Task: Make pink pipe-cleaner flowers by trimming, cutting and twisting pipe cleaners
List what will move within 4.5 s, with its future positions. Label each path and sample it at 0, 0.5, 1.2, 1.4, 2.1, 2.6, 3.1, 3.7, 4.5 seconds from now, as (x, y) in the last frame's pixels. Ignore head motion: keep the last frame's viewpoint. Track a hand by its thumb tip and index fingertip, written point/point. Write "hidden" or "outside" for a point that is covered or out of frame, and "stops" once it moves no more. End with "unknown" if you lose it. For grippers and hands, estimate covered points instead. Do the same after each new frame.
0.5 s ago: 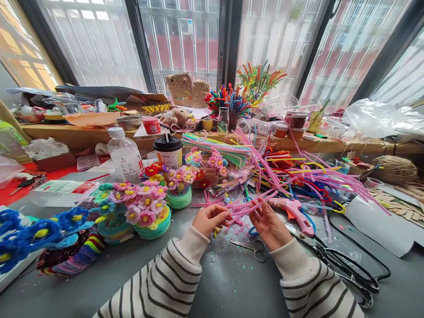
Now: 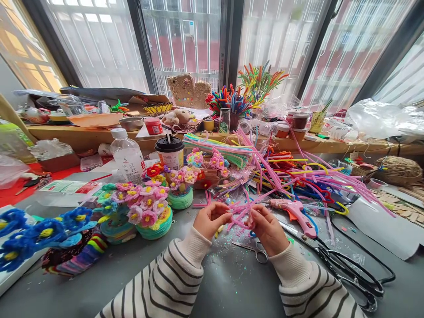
short pink pipe cleaner piece: (242, 210) (237, 213) stops
left hand: (234, 215)/(229, 211) (231, 213)/(227, 204) (230, 215)/(227, 203) (231, 215)/(227, 205) (228, 211)/(218, 200) (225, 209)/(213, 203) stops
right hand: (253, 212)/(252, 211) (248, 221)/(242, 216) (247, 224)/(238, 219) (247, 223)/(238, 218) (243, 223)/(241, 218) (244, 222)/(244, 216) (245, 220)/(244, 218) (246, 221)/(247, 221) (248, 219)/(248, 220)

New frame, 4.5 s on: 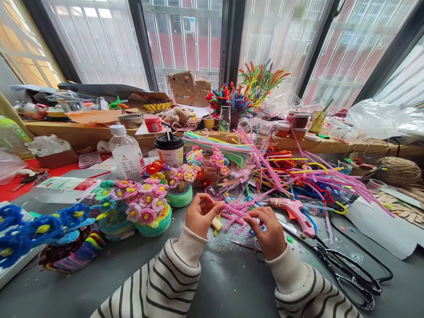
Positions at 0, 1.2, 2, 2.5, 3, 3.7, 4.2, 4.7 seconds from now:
short pink pipe cleaner piece: (235, 211) (237, 211) (232, 211) (214, 210) (215, 211) (220, 216) stops
short pink pipe cleaner piece: hidden hidden hidden (231, 206) (231, 206) (246, 213) (247, 207) (239, 211)
left hand: (224, 207)/(211, 203) (225, 208)/(205, 209) (231, 213)/(231, 198) (222, 205)/(223, 204) (217, 212)/(216, 213) (238, 221)/(239, 225) (233, 218)/(233, 212) (231, 217)/(232, 205)
right hand: (247, 218)/(247, 219) (255, 212)/(256, 215) (249, 216)/(249, 225) (254, 214)/(245, 216) (252, 215)/(244, 218) (262, 209)/(257, 211) (258, 210)/(258, 209) (250, 221)/(241, 209)

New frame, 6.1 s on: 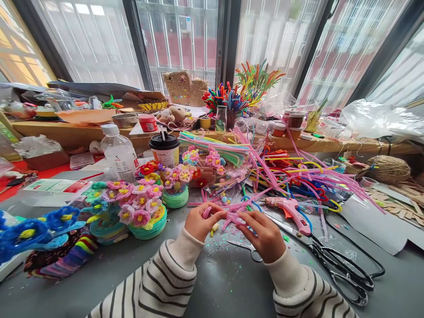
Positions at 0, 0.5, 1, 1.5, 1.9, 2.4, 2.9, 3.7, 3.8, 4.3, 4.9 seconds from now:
short pink pipe cleaner piece: (207, 212) (207, 210) (207, 212) (206, 211) (207, 211) (211, 201) (216, 203) (230, 211) (230, 211) (229, 213) (227, 218)
short pink pipe cleaner piece: (231, 215) (233, 215) (234, 216) (235, 215) (240, 215) (243, 203) (239, 200) (234, 214) (234, 214) (231, 215) (229, 218)
left hand: (227, 213)/(223, 214) (226, 212)/(223, 213) (226, 213)/(222, 213) (225, 211)/(221, 211) (230, 214)/(224, 215) (217, 202)/(220, 199) (222, 205)/(225, 205) (230, 218)/(228, 209) (230, 216)/(227, 209) (229, 216)/(226, 211) (230, 222)/(231, 214)
right hand: (241, 226)/(237, 214) (242, 224)/(240, 215) (244, 223)/(240, 220) (244, 221)/(242, 218) (254, 214)/(254, 222) (260, 209)/(261, 215) (249, 215)/(249, 214) (244, 219)/(243, 221) (243, 220)/(243, 222) (238, 226)/(239, 227) (244, 224)/(236, 219)

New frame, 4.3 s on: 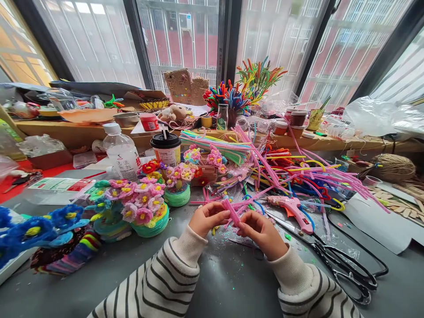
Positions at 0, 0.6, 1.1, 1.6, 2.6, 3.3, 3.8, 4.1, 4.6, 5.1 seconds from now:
short pink pipe cleaner piece: (231, 212) (228, 216) (234, 221) (239, 218) (237, 233) (236, 233) (234, 233) (234, 236) (233, 228) (211, 193)
short pink pipe cleaner piece: (233, 214) (230, 216) (235, 221) (239, 218) (237, 233) (237, 233) (234, 233) (234, 236) (234, 228) (212, 193)
left hand: (231, 214)/(228, 209) (232, 220)/(233, 213) (236, 226)/(239, 223) (240, 226)/(239, 225) (241, 226)/(245, 228) (242, 231)/(244, 233) (242, 241)/(245, 239) (242, 235)/(245, 238) (242, 228)/(244, 235) (215, 197)/(217, 191)
right hand: (240, 224)/(241, 226) (246, 222)/(238, 217) (245, 221)/(243, 208) (246, 222)/(237, 213) (244, 222)/(239, 216) (244, 222)/(238, 215) (242, 226)/(232, 215) (244, 225)/(236, 220) (244, 223)/(238, 214) (246, 219)/(245, 205)

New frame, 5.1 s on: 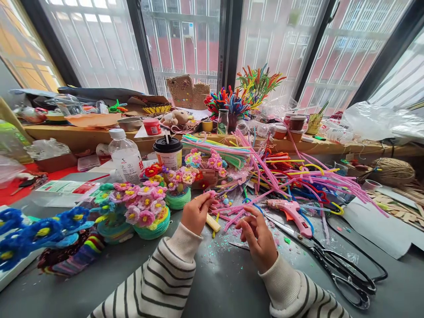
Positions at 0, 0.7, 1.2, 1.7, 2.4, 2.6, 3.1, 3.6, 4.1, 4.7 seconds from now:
short pink pipe cleaner piece: (211, 196) (212, 197) (220, 205) (224, 210) (228, 213) (220, 207) (219, 205) (224, 212) (215, 205) (215, 205)
short pink pipe cleaner piece: (212, 196) (213, 197) (221, 205) (225, 210) (229, 213) (220, 207) (220, 205) (225, 212) (216, 205) (216, 205)
short pink pipe cleaner piece: (232, 208) (233, 201) (237, 197) (252, 211) (257, 215) (247, 229) (320, 192) (249, 205) (246, 209) (241, 207)
left hand: (215, 200)/(217, 194) (217, 208)/(222, 199) (226, 212)/(227, 205) (232, 216)/(230, 221) (233, 229)/(233, 218) (232, 219)/(228, 211) (228, 210)/(228, 206) (241, 227)/(236, 206) (231, 213)/(225, 205) (229, 214)/(223, 207)
right hand: (245, 222)/(245, 208) (230, 242)/(225, 245) (238, 224)/(235, 217) (253, 212)/(250, 215) (266, 208)/(263, 211) (247, 216)/(241, 223) (323, 191)/(314, 185) (248, 207)/(241, 202) (252, 207)/(248, 204) (253, 205)/(251, 207)

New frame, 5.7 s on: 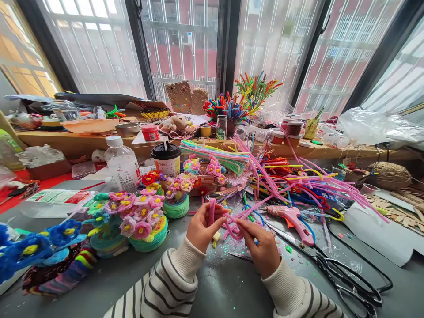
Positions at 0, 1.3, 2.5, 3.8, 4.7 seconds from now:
short pink pipe cleaner piece: (212, 211) (211, 210) (214, 215) (221, 221) (227, 230)
short pink pipe cleaner piece: (213, 211) (212, 210) (215, 215) (222, 221) (227, 230)
short pink pipe cleaner piece: (232, 224) (231, 225) (234, 227) (244, 225) (236, 227)
left hand: (227, 219)/(219, 210) (226, 217)/(218, 211) (230, 223)/(223, 215) (237, 232)/(229, 226) (240, 239)/(236, 235)
right hand: (242, 231)/(234, 221) (235, 237)/(235, 220) (241, 233)/(237, 226) (252, 222)/(251, 222) (245, 235)/(239, 229)

